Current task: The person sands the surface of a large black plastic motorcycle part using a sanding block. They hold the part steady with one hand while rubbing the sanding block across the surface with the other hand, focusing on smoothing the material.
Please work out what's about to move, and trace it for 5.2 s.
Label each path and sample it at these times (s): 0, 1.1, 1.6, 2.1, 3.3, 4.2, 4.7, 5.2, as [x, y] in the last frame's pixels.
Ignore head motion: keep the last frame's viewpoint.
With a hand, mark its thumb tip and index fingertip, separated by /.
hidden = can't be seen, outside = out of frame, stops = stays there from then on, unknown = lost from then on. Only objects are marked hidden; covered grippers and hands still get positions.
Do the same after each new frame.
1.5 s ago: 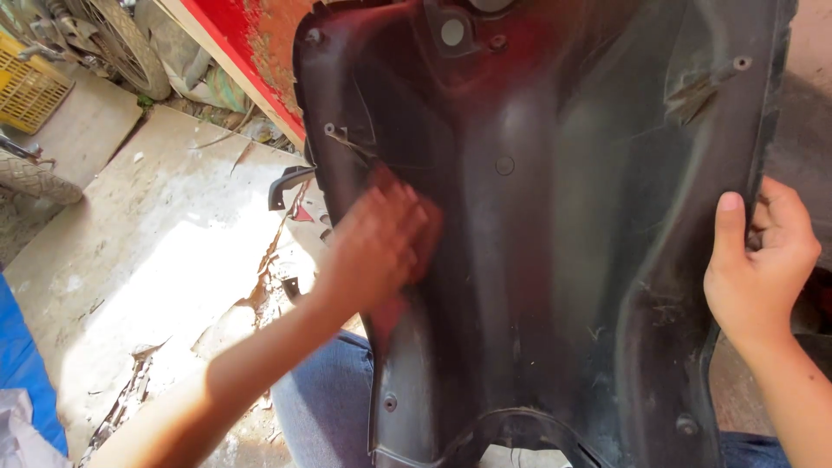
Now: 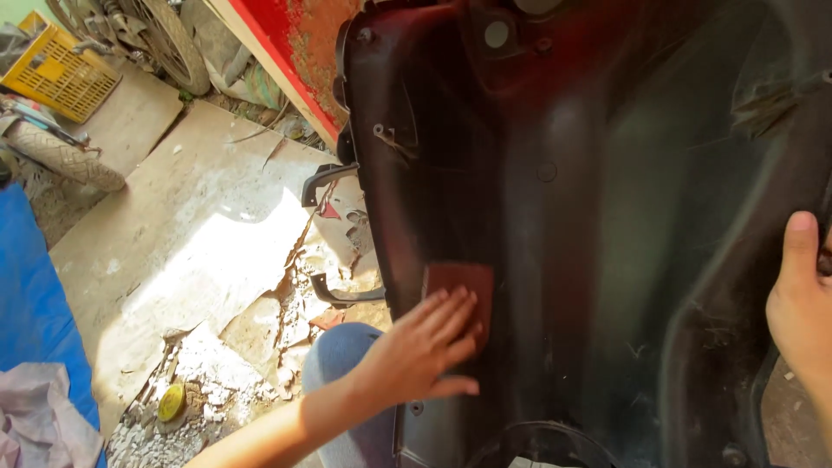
large black plastic motorcycle panel: [572, 226] [571, 217] [577, 220] [578, 219] stops
reddish-brown sanding pad: [459, 299] [490, 231] [465, 134] [493, 121] [687, 222] [596, 199] [539, 162] [535, 283]
left hand: [472, 360]/[465, 305] [504, 302]/[502, 224] [500, 234]/[491, 173] [531, 189]/[523, 132] [671, 278]/[698, 205] [587, 279]/[617, 219] [546, 261]/[561, 193] [527, 335]/[538, 270]
right hand: [806, 238]/[787, 256] [795, 214]/outside [794, 209]/[806, 194] [792, 208]/[806, 187] [798, 200]/[805, 184] [802, 199]/[806, 185] [804, 201]/[810, 186] [806, 202]/[813, 188]

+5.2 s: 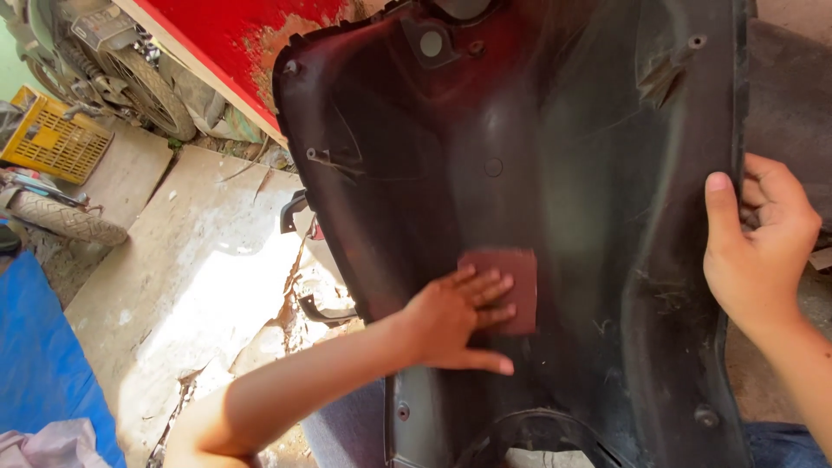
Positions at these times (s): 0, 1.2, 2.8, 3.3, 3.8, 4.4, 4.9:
large black plastic motorcycle panel: [523, 220] [527, 216] hidden [518, 236] [554, 236] [546, 240] [541, 243]
reddish-brown sanding pad: [499, 290] [394, 238] [414, 264] [401, 276] [412, 255] [396, 261] [406, 308]
left hand: [498, 343]/[502, 276] [437, 344]/[420, 271] [421, 304]/[423, 266] [393, 286]/[363, 241] [361, 274]/[380, 249] [352, 269]/[381, 250] [356, 270]/[370, 281]
right hand: [715, 174]/[722, 159] [731, 178]/[741, 163] unknown

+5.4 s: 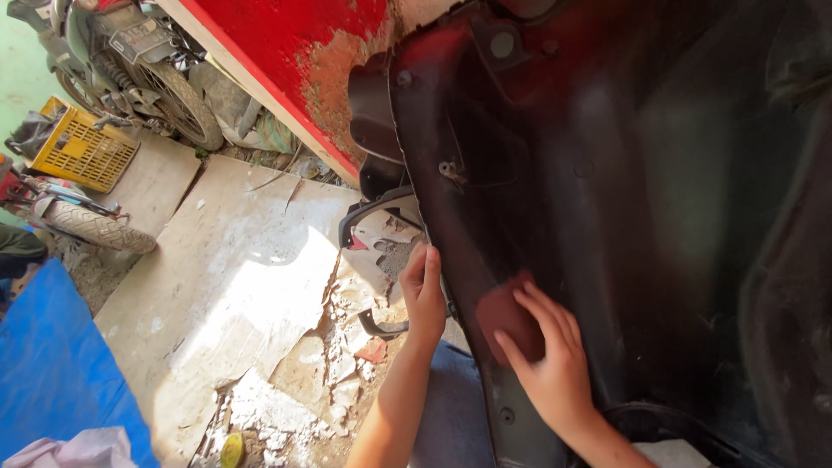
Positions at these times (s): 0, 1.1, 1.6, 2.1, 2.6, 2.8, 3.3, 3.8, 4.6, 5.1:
reddish-brown sanding pad: [511, 321] [493, 301] [490, 297] [488, 282] [476, 261] [470, 251] [464, 246] [512, 296] [494, 309] [465, 255]
left hand: [435, 250]/[438, 268] [420, 249]/[437, 252] [413, 249]/[431, 244] [412, 251]/[432, 246] [407, 254]/[432, 246] [409, 253]/[433, 248] [411, 253]/[435, 261] stops
right hand: [500, 330]/[520, 287] [484, 317]/[502, 272] [482, 316]/[499, 270] [480, 309]/[503, 254] [468, 292]/[494, 236] [462, 281]/[477, 231] [457, 276]/[503, 209] [494, 328]/[549, 269] [484, 336]/[498, 285] [456, 290]/[467, 236]

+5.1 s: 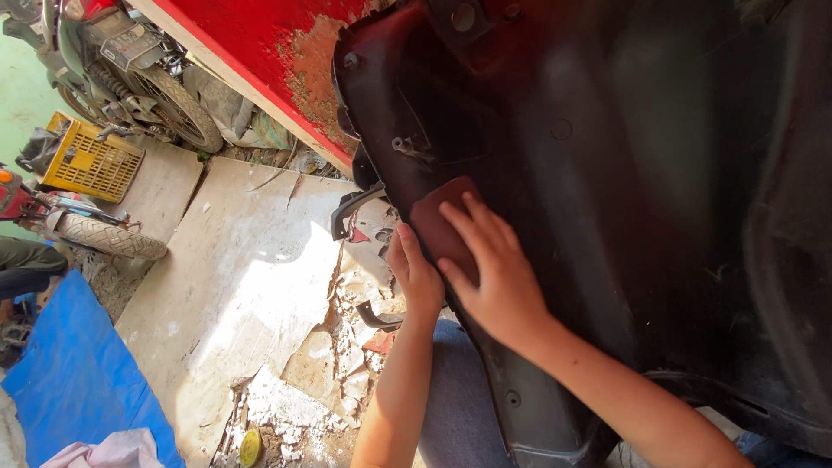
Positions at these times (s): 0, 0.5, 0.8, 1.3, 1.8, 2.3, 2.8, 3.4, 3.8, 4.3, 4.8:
large black plastic motorcycle panel: [605, 182] [603, 181] [602, 181] [602, 180] [603, 179] [581, 177] [579, 175] [575, 170] [574, 167] [669, 113] [665, 127]
reddish-brown sanding pad: [451, 226] [468, 208] [498, 242] [487, 279] [534, 250] [534, 273] [543, 265] [746, 196] [746, 182] outside outside
left hand: [402, 228]/[425, 236] [401, 231]/[426, 226] [402, 230]/[424, 220] [401, 228]/[425, 227] [402, 225]/[422, 238] [393, 223]/[418, 231] [396, 225]/[421, 229] [396, 220]/[413, 242] [390, 221]/[412, 235] [390, 141]/[407, 169] [407, 155]/[427, 185]
right hand: [445, 263]/[451, 206] [453, 246]/[461, 190] [478, 285]/[497, 226] [487, 316]/[505, 257] [521, 288]/[536, 241] [535, 292]/[539, 252] [523, 279]/[552, 223] [720, 190]/[760, 177] [741, 177]/[773, 170] outside outside

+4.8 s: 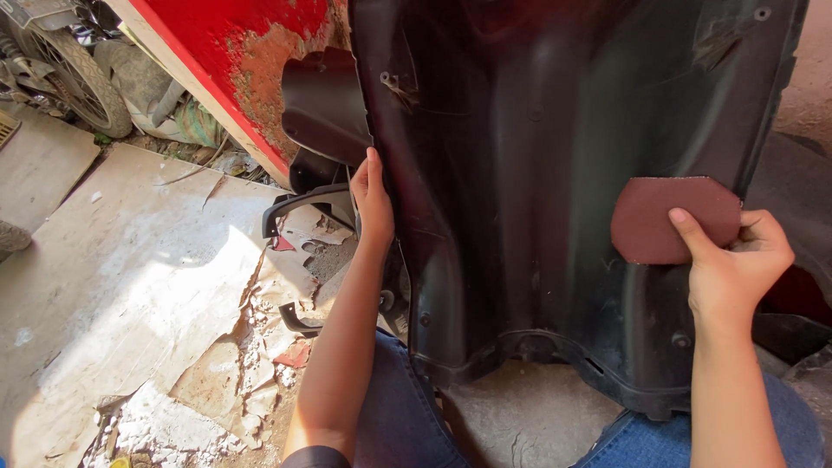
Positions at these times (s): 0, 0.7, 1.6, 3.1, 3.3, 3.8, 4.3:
reddish-brown sanding pad: [676, 220] [660, 219] [589, 240] [440, 210] [431, 194] [428, 191] [439, 228]
left hand: [370, 152]/[382, 182] [385, 202]/[431, 214] [388, 214]/[434, 215] [388, 222]/[435, 217] [387, 226]/[430, 221] stops
right hand: [676, 218]/[707, 231] [662, 222]/[689, 229] [588, 245]/[605, 233] [434, 216]/[453, 182] [430, 210]/[451, 174] [425, 204]/[452, 163] [434, 241]/[466, 197]

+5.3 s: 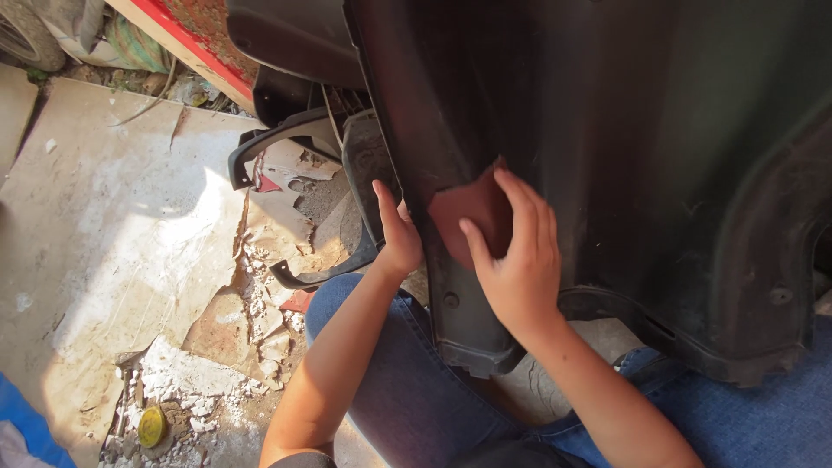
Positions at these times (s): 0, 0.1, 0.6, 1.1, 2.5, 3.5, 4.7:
large black plastic motorcycle panel: [615, 85] [612, 83] [618, 88] [609, 88] [617, 106] [609, 101] [604, 111]
reddish-brown sanding pad: [473, 217] [465, 196] [481, 236] [474, 275] [477, 239] [488, 249] [499, 200]
right hand: [465, 226]/[504, 175] [459, 211]/[499, 158] [468, 246]/[512, 194] [455, 281]/[500, 222] [468, 262]/[508, 207] [478, 277]/[524, 227] [497, 236]/[535, 179]

